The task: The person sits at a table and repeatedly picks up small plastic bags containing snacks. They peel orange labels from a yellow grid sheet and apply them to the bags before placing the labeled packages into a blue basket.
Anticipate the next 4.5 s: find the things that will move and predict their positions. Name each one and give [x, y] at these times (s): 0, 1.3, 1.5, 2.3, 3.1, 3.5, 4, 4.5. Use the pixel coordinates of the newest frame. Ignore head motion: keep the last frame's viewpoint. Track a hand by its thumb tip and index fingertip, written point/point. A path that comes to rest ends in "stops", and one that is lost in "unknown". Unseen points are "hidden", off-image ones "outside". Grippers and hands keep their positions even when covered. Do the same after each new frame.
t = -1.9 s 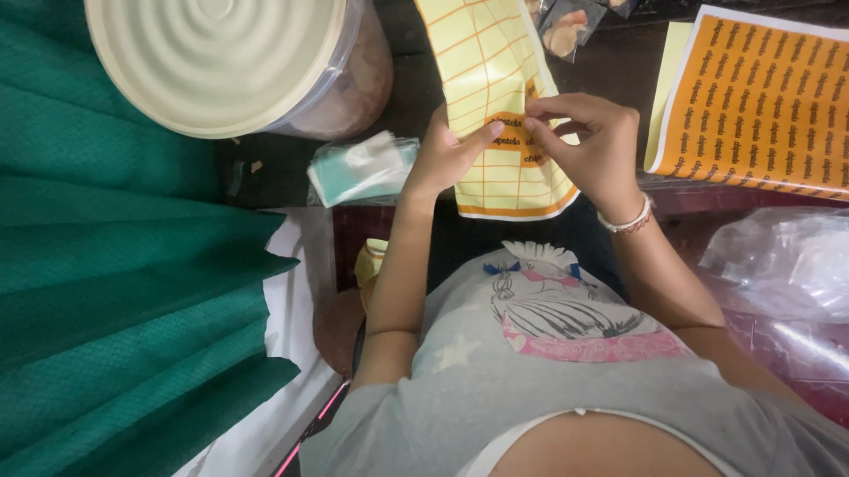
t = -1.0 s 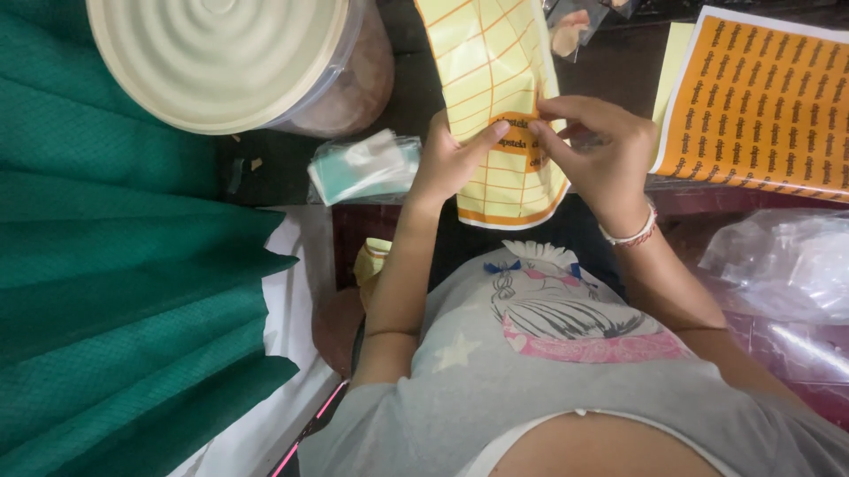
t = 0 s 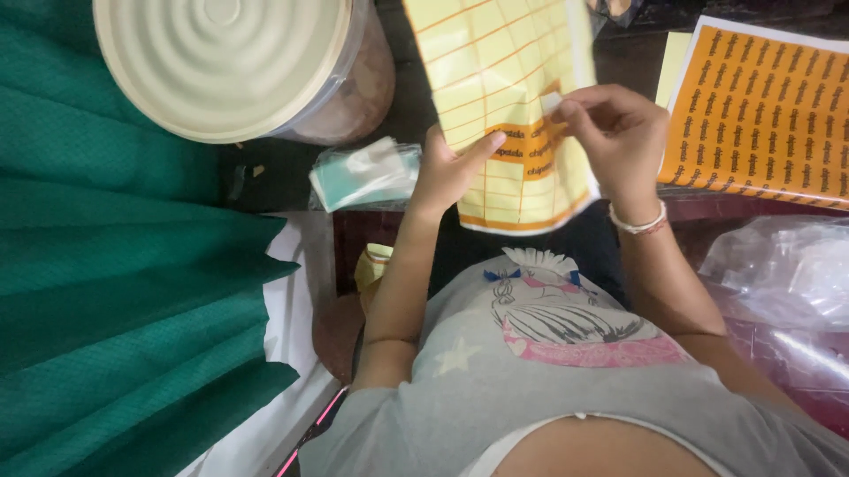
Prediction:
yellow grid label sheet: [507, 93] [512, 125] [512, 138] stops
orange label: [552, 103] [636, 115] [650, 114] [622, 93] outside outside [669, 12] [591, 69]
small clear snack bag: hidden outside outside outside [579, 15] [585, 24] [584, 24] [594, 31]
orange label: [540, 131] [521, 134] [522, 135] [522, 135] [522, 135] hidden hidden hidden
left hand: [504, 136]/[499, 106] [506, 78]/[496, 42] [514, 4]/outside [509, 9]/outside [520, 35]/[556, 9] [564, 52]/[558, 11] [556, 54]/[550, 10] [565, 61]/[559, 14]
right hand: [561, 102]/[560, 102] [651, 105]/[649, 115] [655, 107]/[661, 112] [628, 97]/[640, 106] [603, 7]/[619, 2] outside [681, 5]/outside [608, 51]/[686, 12]

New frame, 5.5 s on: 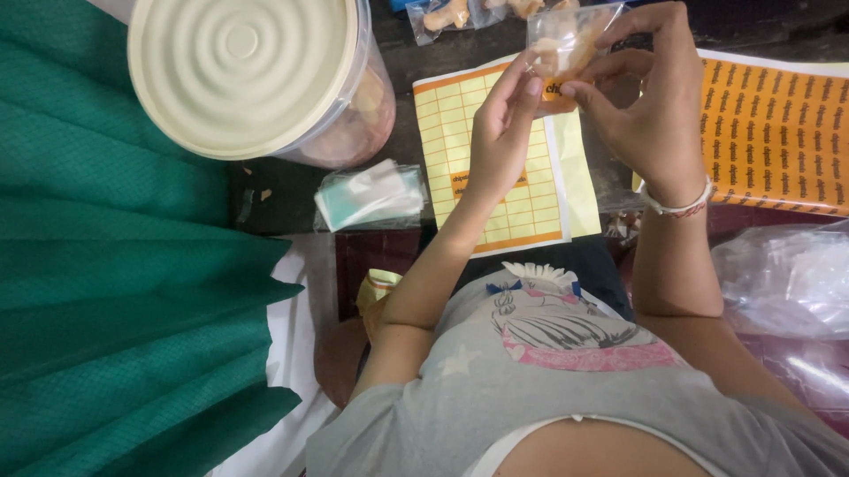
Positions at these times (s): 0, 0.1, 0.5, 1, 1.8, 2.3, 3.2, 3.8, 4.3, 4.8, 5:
orange label: [560, 89] [559, 88] [555, 88] [552, 88] [573, 84] [569, 83] [559, 82] [561, 80] [552, 90] [564, 113] [708, 8]
small clear snack bag: [568, 56] [568, 55] [569, 51] [558, 50] [581, 52] [577, 51] [570, 52] [571, 51] [557, 69] [564, 96] outside
left hand: [536, 86]/[536, 48] [535, 87]/[535, 48] [538, 89]/[535, 45] [532, 85]/[521, 47] [542, 86]/[535, 49] [549, 87]/[539, 50] [533, 84]/[530, 48] [557, 91]/[537, 44] [542, 101]/[530, 62] [529, 141]/[527, 93] [569, 112]/[579, 64]
right hand: [558, 80]/[613, 37] [558, 78]/[613, 37] [558, 79]/[612, 37] [563, 91]/[592, 51] [540, 86]/[579, 31] [570, 72]/[559, 62] [600, 64]/[572, 94] [599, 64]/[574, 98] [581, 71]/[560, 85] [587, 99]/[587, 94] outside

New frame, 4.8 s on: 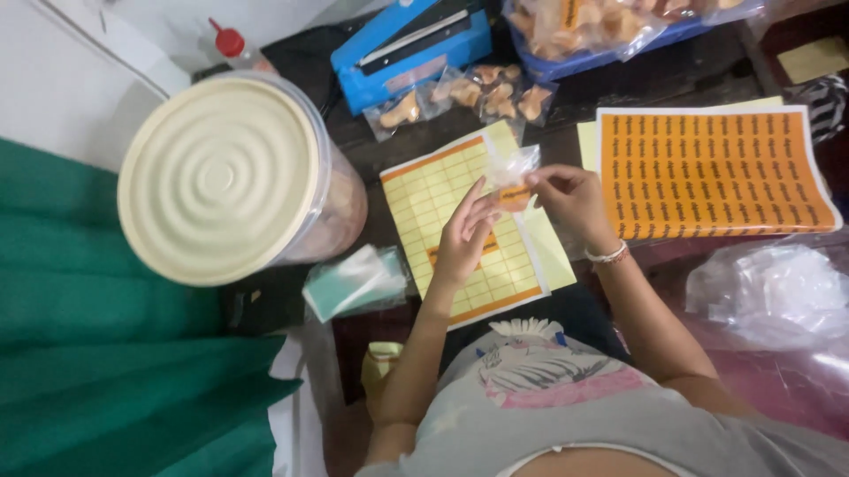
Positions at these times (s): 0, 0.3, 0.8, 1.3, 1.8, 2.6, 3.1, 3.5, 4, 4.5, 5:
yellow grid label sheet: [474, 225] [474, 225] [474, 225] [474, 225] [474, 225] [474, 225] [474, 225] [476, 225] [486, 163] [485, 154] [484, 165]
orange label: [515, 193] [612, 97] hidden hidden hidden hidden hidden hidden hidden hidden hidden
small clear snack bag: [512, 179] [623, 79] hidden hidden hidden hidden hidden hidden hidden hidden hidden
orange label: hidden hidden hidden hidden [487, 226] [487, 226] [487, 226] [481, 228] [499, 186] [504, 180] [497, 187]
left hand: [490, 222]/[480, 181] [517, 195]/[517, 154] [516, 180]/[523, 166] [514, 160]/[524, 145] [488, 172]/[493, 157] [464, 186]/[470, 169] [448, 213]/[418, 185] [447, 214]/[418, 187] [449, 204]/[433, 184] [440, 206]/[443, 175] [470, 201]/[456, 163]
right hand: [532, 179]/[531, 175] [642, 84]/[633, 87] unknown

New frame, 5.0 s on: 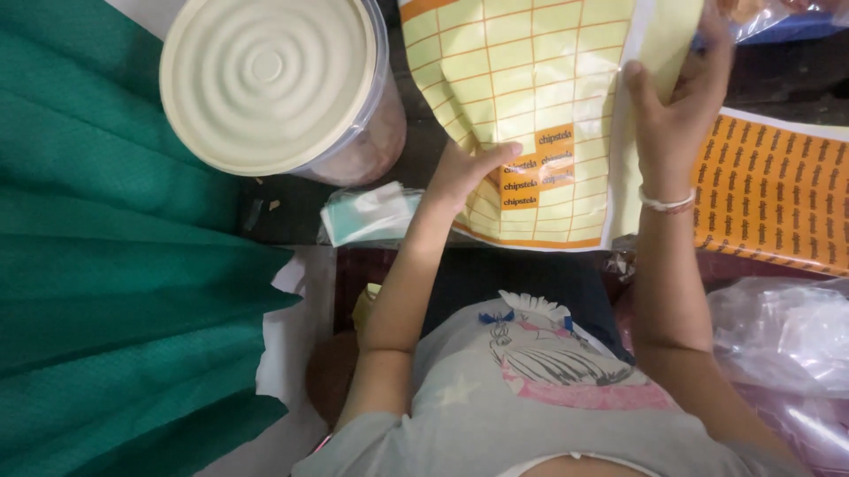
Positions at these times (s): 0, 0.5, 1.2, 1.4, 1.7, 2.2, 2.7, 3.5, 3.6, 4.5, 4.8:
yellow grid label sheet: [544, 113] [496, 79] [457, 89] [452, 96] [467, 108] [507, 133] [500, 198] [487, 198] stops
orange label: [554, 136] [533, 115] [498, 136] [501, 143] [519, 143] [566, 161] [594, 168] [593, 160] [597, 157] [564, 40] [543, 57]
small clear snack bag: [461, 49] [461, 49] [461, 49] [461, 49] [461, 49] [461, 49] [461, 49] [461, 49] [457, 47] [502, 94] [521, 97]
left hand: [517, 149]/[511, 107] [520, 150]/[475, 97] [494, 152]/[467, 104] [494, 156]/[455, 101] [494, 162]/[473, 119] [494, 178]/[488, 142] [482, 186]/[433, 173] [444, 66]/[421, 49] [436, 66]/[419, 52] [506, 108]/[488, 88] [509, 107]/[487, 66]
right hand: [633, 57]/[691, 14] [518, 129]/[530, 122] [511, 123]/[509, 124] [507, 129]/[509, 132] [530, 130]/[534, 133] [586, 150]/[584, 156] [601, 161]/[601, 166] [606, 160]/[605, 154] [608, 160]/[607, 153] [493, 96]/[506, 87] [530, 95]/[519, 83]

